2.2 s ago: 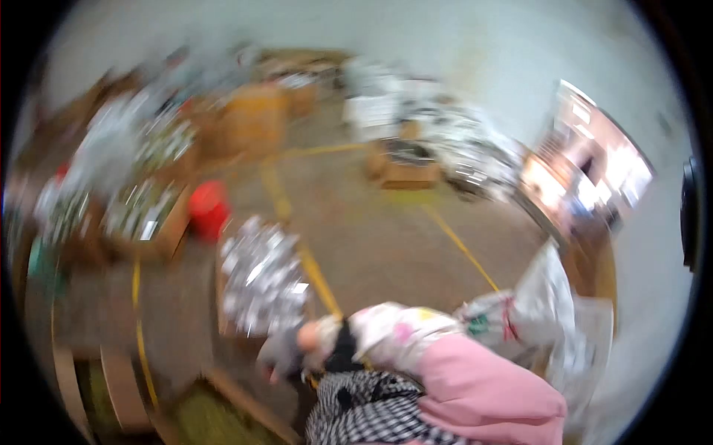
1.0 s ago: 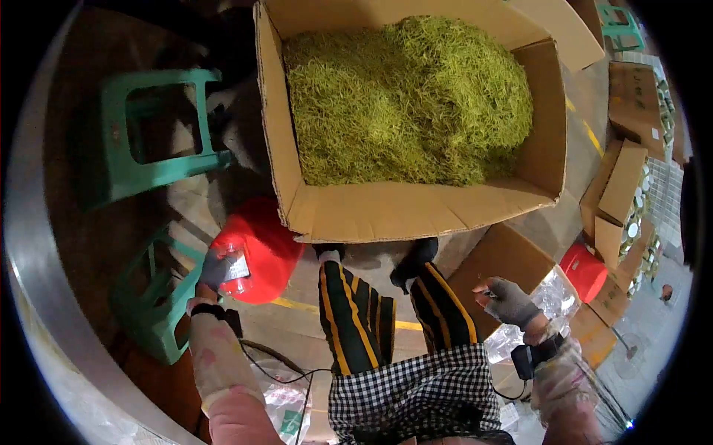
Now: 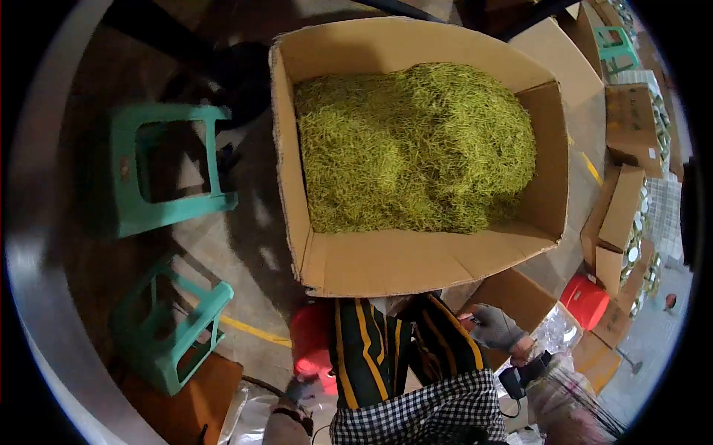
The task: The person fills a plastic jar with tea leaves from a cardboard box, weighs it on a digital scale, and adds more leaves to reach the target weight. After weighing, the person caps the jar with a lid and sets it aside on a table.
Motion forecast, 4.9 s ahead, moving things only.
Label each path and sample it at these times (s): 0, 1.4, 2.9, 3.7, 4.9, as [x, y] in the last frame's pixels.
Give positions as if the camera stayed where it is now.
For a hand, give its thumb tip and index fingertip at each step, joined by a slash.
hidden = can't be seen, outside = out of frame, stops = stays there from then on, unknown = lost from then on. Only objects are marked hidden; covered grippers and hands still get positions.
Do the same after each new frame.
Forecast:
clear plastic jar with white label: [310, 390] hidden [301, 324] [313, 386] [348, 342]
red plastic stool: [315, 345] hidden hidden [341, 372] [341, 372]
cardboard box of tea leaves: [417, 158] [452, 162] [447, 248] stops
left hand: [311, 370]/[310, 369] [355, 383]/[362, 359] [246, 339]/[262, 290] [284, 419]/[254, 349] [350, 359]/[300, 293]
right hand: [464, 322]/[463, 316] [460, 263]/[458, 261] [401, 290]/[401, 246] [357, 298]/[352, 262] [385, 236]/[383, 216]

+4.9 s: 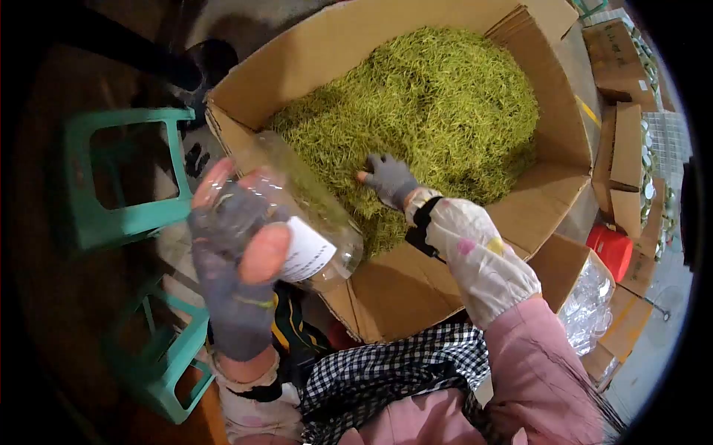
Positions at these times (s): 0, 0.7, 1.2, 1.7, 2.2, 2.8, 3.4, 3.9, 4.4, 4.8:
clear plastic jar with white label: [284, 222] [406, 209] [414, 197] [400, 190] [409, 192] [299, 173] [305, 196] [386, 192] [406, 198] [390, 193]
left hand: [277, 231]/[225, 164] [432, 252]/[391, 149] [434, 249]/[425, 174] [439, 243]/[398, 132] [423, 247]/[422, 170] [327, 185]/[255, 130] [362, 223]/[271, 148] [407, 241]/[364, 153] [420, 248]/[414, 161] [413, 242]/[391, 182]
right hand: [370, 184]/[363, 163] [461, 185]/[459, 157] [481, 233]/[492, 184] [469, 253]/[487, 184] [408, 303]/[402, 244] [374, 209]/[370, 187] [405, 191]/[400, 176] [467, 148]/[471, 146] [429, 235]/[441, 188] [400, 222]/[406, 186]

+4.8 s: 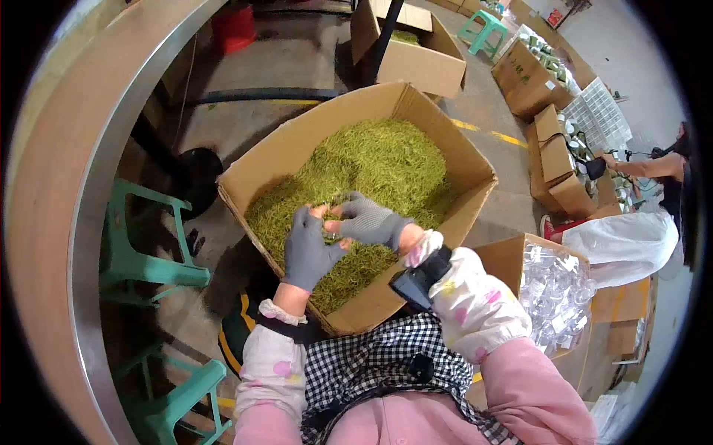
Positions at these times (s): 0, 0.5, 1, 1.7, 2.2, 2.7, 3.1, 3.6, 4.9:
clear plastic jar with white label: [332, 226] [310, 229] [304, 231] [334, 224] hidden hidden hidden hidden hidden
left hand: [343, 237]/[322, 203] [324, 228]/[295, 193] [320, 224]/[290, 198] [353, 238]/[327, 206] unknown
right hand: [332, 225]/[336, 212] [326, 195]/[325, 184] [349, 247]/[351, 243] [371, 198]/[373, 191] [500, 183]/[487, 170] [547, 249]/[535, 244] [532, 248]/[521, 243] [514, 243]/[504, 241] [507, 225]/[502, 223]

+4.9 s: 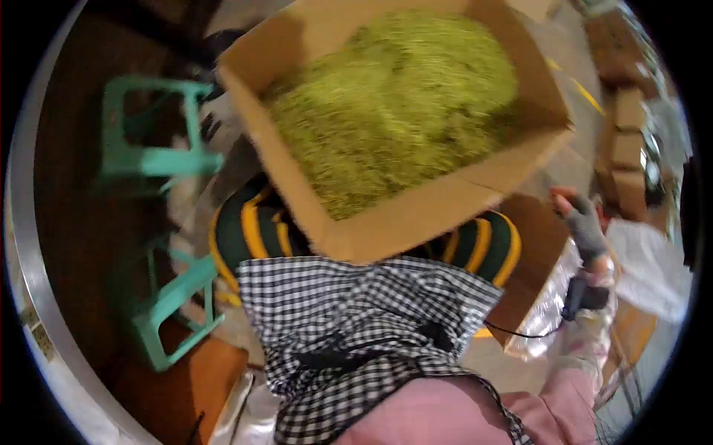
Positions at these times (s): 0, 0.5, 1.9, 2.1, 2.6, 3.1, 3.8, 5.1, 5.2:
clear plastic jar with white label: hidden [552, 330] [239, 80] [221, 88] [232, 88] [249, 73] [253, 66] [371, 122] [384, 131]
left hand: [283, 374]/[279, 376] [233, 299]/[226, 294] [286, 111]/[236, 63] [233, 83]/[211, 71] [234, 87]/[220, 77] [271, 74]/[248, 64] [283, 76]/[263, 62] [386, 166]/[338, 89] [395, 171]/[333, 86]
right hand: [559, 200]/[555, 194] [567, 318]/[570, 314] [357, 82]/[360, 74] [325, 148]/[323, 106] [337, 178]/[344, 172] [392, 146]/[399, 135] [354, 165]/[358, 157] [407, 64]/[415, 37] [418, 77]/[422, 45]

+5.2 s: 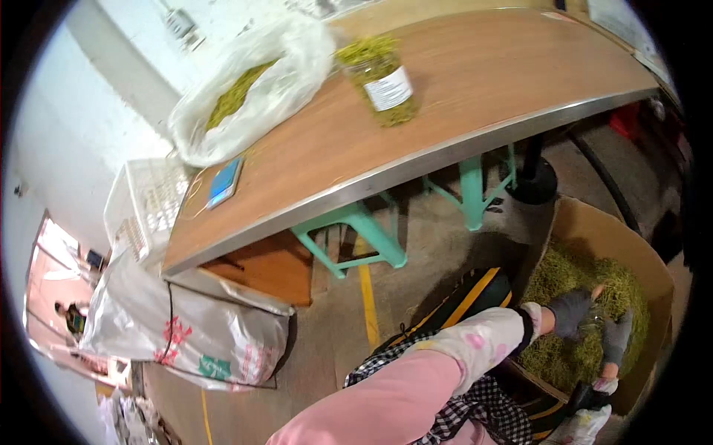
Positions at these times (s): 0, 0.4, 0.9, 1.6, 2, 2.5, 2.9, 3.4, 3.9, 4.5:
clear plastic jar with white label: [593, 315] [590, 311] [595, 314] [594, 305] [600, 261] [599, 244] [594, 275] [591, 282] [601, 264] [600, 262]
left hand: [573, 337]/[602, 276] [575, 330]/[601, 294] [576, 329]/[610, 292] [579, 313]/[611, 282] [591, 284]/[602, 241] [601, 270]/[602, 236] [577, 293]/[600, 244] [577, 294]/[605, 257] [587, 285]/[603, 236] [589, 285]/[602, 237]
right hand: [613, 313]/[627, 300] [611, 317]/[615, 310] [601, 322]/[608, 319] [578, 310]/[582, 307] [593, 305]/[598, 300] [534, 352]/[543, 345] [617, 297]/[620, 303] [608, 276]/[603, 275] [515, 344]/[537, 333] [517, 334]/[519, 325]

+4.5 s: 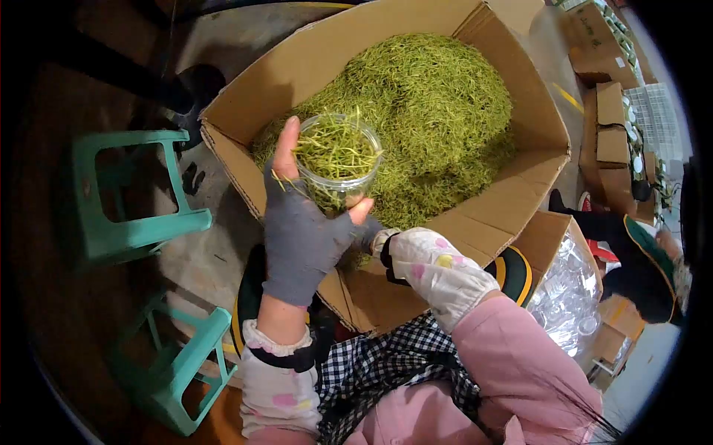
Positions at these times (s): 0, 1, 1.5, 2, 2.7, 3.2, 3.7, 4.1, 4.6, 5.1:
clear plastic jar with white label: [336, 161] [378, 211] [376, 180] outside hidden hidden hidden hidden hidden hidden
clear plastic jar with white label: hidden hidden hidden hidden hidden [558, 289] [563, 299] [470, 266] [248, 146] [236, 148]
left hand: [362, 199]/[292, 118] [383, 229]/[375, 140] [398, 220]/[353, 148] unknown
right hand: [356, 236]/[346, 224] [397, 201]/[409, 168] [447, 140]/[443, 110] [507, 204]/[522, 156] [611, 257]/[611, 235] [547, 311]/[566, 290] [553, 318]/[575, 292] [553, 244]/[502, 242] [388, 222]/[397, 199] [358, 237]/[355, 222]

